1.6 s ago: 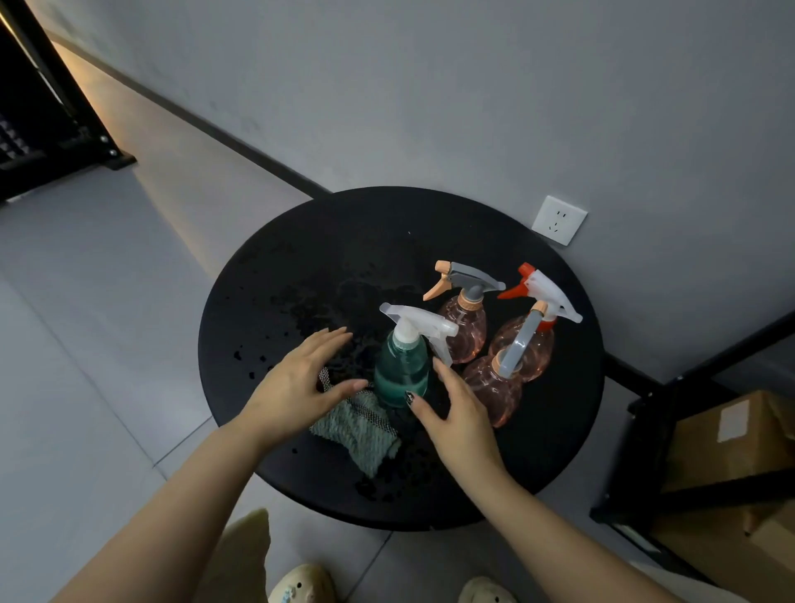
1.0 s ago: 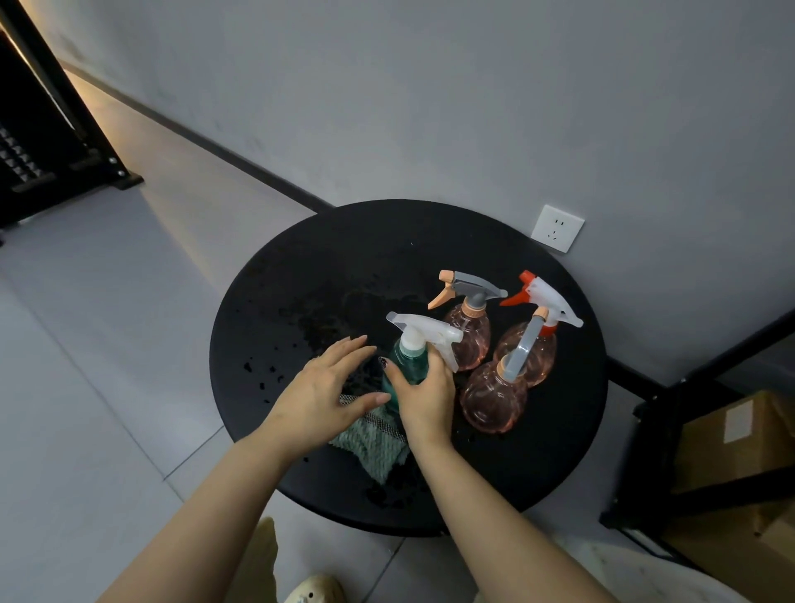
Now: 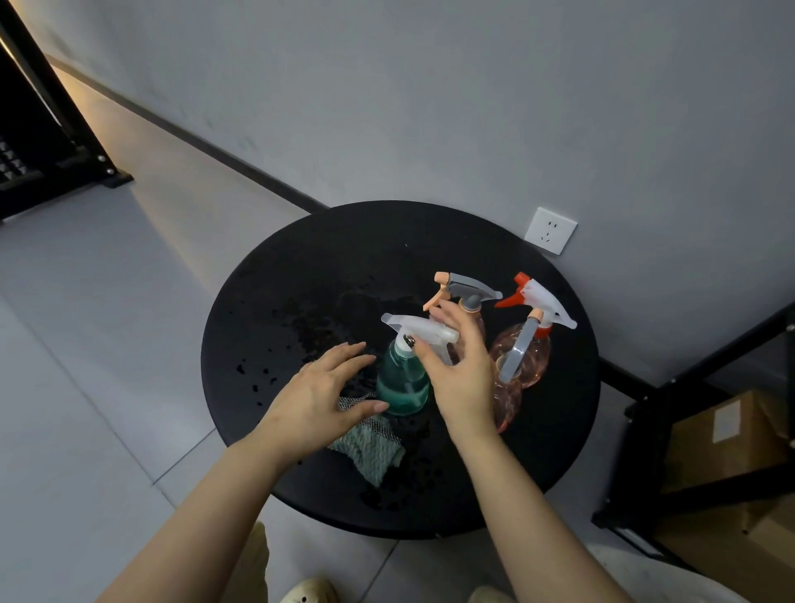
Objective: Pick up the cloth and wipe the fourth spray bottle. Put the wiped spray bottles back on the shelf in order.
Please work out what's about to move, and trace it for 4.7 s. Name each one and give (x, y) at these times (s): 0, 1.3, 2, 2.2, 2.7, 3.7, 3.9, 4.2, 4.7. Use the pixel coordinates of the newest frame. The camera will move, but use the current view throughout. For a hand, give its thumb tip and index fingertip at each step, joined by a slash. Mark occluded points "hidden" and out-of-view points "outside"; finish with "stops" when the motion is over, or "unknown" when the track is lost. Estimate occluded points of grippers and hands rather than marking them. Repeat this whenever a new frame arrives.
green spray bottle: (402, 375) (518, 410) outside outside outside outside stops
left hand: (388, 404)/(377, 349) (527, 416)/(488, 299) outside outside outside outside outside outside (697, 447)/(626, 326)
right hand: (412, 339)/(433, 304) (549, 344)/(557, 319) outside outside outside outside outside outside (654, 413)/(664, 355)

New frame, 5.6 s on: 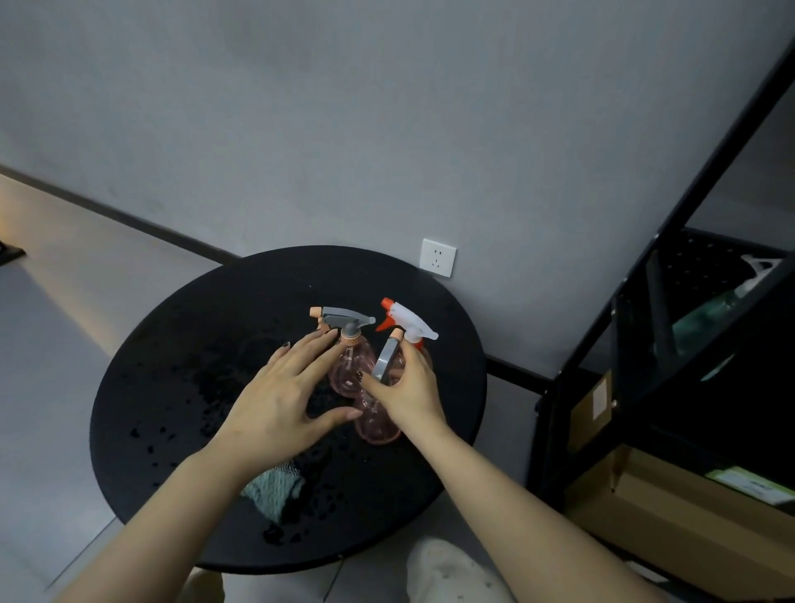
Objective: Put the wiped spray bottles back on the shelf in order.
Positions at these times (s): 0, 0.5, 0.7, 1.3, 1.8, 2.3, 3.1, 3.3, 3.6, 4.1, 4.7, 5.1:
pink spray bottle with gray head: (379, 408) (473, 430) (590, 464) outside (790, 382) (746, 385) (732, 386) stops
pink spray bottle with red and white head: (410, 344) (410, 344) (410, 344) (410, 344) (410, 344) (410, 344) (410, 344) (410, 344) (410, 344) (410, 344) (414, 371) (502, 395)
left hand: (362, 408)/(346, 336) (451, 418)/(431, 326) (566, 440)/(534, 331) outside outside outside outside/(755, 312) (673, 446)/(627, 306) (468, 427)/(436, 310) (371, 382)/(351, 299) (403, 379)/(386, 296) (514, 393)/(490, 284)
right hand: (356, 375)/(392, 333) (460, 391)/(494, 329) (588, 412)/(611, 335) outside outside (776, 328)/(780, 306) outside (692, 459)/(715, 323) (497, 413)/(512, 319) (398, 336)/(419, 287) (415, 338)/(423, 313) (520, 349)/(520, 318)

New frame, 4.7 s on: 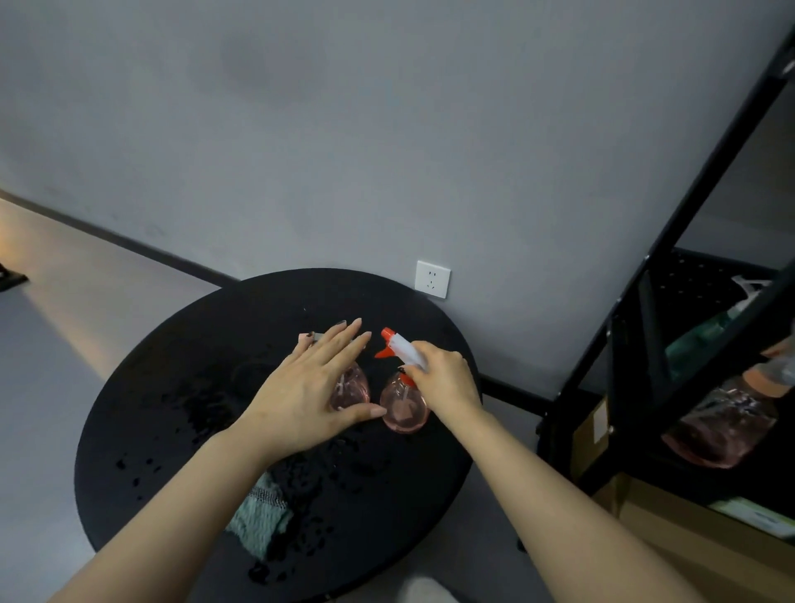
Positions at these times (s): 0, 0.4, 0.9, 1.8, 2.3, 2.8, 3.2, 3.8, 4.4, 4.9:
pink spray bottle with red and white head: (405, 397) (487, 422) outside outside (792, 389) (781, 394) stops
left hand: (385, 409)/(371, 323) (495, 427)/(473, 312) outside outside outside outside outside unknown
right hand: (405, 363)/(413, 338) (507, 377)/(506, 345) outside outside outside outside outside unknown

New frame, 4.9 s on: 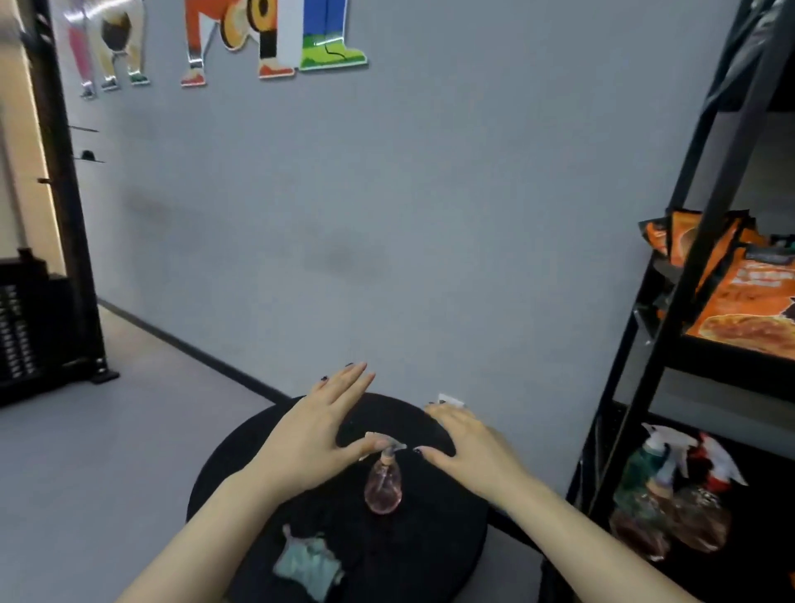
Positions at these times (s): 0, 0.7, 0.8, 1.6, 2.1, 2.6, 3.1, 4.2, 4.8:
pink spray bottle with gray head: (384, 482) (384, 482) (384, 482) (404, 474) (569, 528) (748, 556) (736, 549) (726, 539) (726, 539)
left hand: (390, 442)/(377, 358) (385, 424)/(376, 376) (386, 425)/(377, 380) (423, 432)/(413, 389) (587, 465)/(572, 407) (746, 519)/(726, 446) (764, 523)/(729, 455) (721, 520)/(703, 457) (695, 487)/(691, 435)
right hand: (417, 444)/(421, 399) (394, 449)/(396, 419) (390, 450)/(391, 421) (415, 438)/(410, 428) (591, 479)/(582, 471) (784, 508)/(765, 490) (760, 505)/(753, 495) (770, 513)/(777, 487) (724, 499)/(717, 475)

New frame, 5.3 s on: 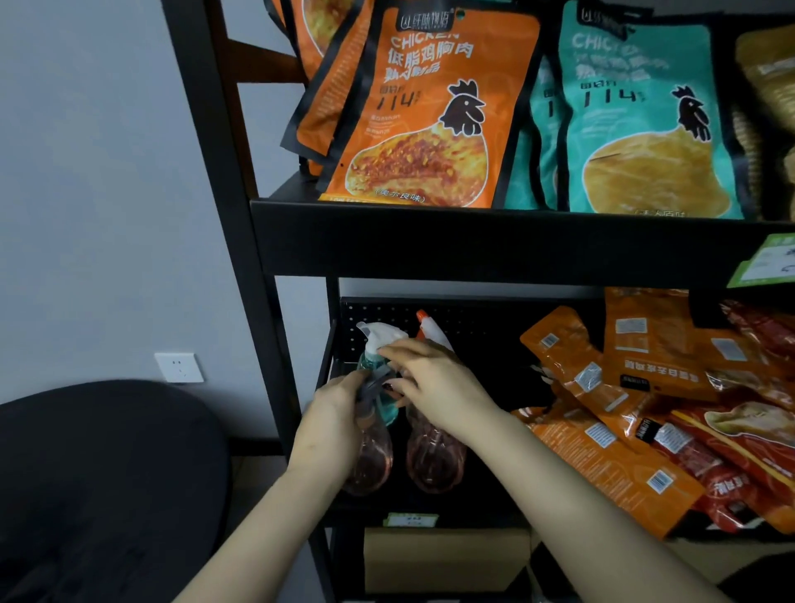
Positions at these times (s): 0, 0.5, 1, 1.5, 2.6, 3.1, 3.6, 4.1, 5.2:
pink spray bottle with gray head: (369, 448) (359, 420) (359, 436) (368, 444) (371, 448) (377, 462) stops
left hand: (360, 405)/(374, 368) (361, 399)/(357, 356) (359, 368)/(361, 360) (354, 381)/(354, 356) (361, 386)/(365, 380) (364, 394)/(370, 391) (392, 384)/(392, 366) (439, 395)/(421, 413) (389, 394)/(392, 366)
right hand: (389, 376)/(376, 345) (364, 367)/(368, 373) (365, 374)/(355, 384) (368, 404)/(354, 374) (444, 412)/(438, 384) (439, 409)/(434, 387) (446, 422)/(463, 393) (432, 433)/(434, 413) (457, 420)/(443, 393)

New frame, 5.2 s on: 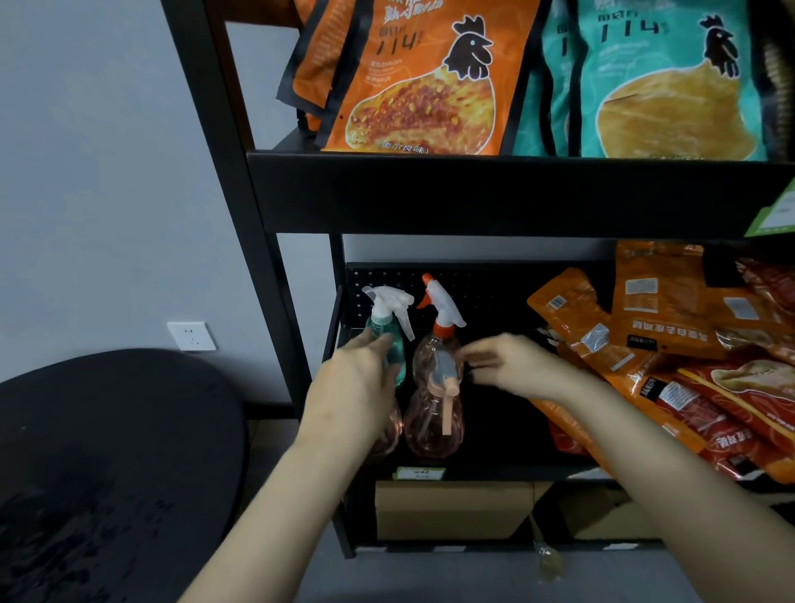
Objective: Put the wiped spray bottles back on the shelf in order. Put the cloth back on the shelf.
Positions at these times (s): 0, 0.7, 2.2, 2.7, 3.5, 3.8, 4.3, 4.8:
green spray bottle: (386, 338) (378, 340) (365, 338) stops
pink spray bottle with red and white head: (439, 344) (439, 344) (436, 344) (430, 340) (422, 347) (421, 350) (412, 353) (412, 353)
left hand: (396, 354)/(398, 327) (375, 352)/(378, 354) (377, 355)/(379, 331) (376, 357)/(374, 328) (370, 358)/(367, 332) (383, 360)/(368, 323) (339, 407)/(327, 313) (22, 532)/(19, 351)
right hand: (463, 379)/(449, 354) (383, 294)/(397, 304) (433, 300)/(445, 307) (446, 304)/(429, 308) (430, 315)/(436, 320) (413, 307)/(426, 288) (362, 348)/(359, 290) (81, 517)/(78, 352)

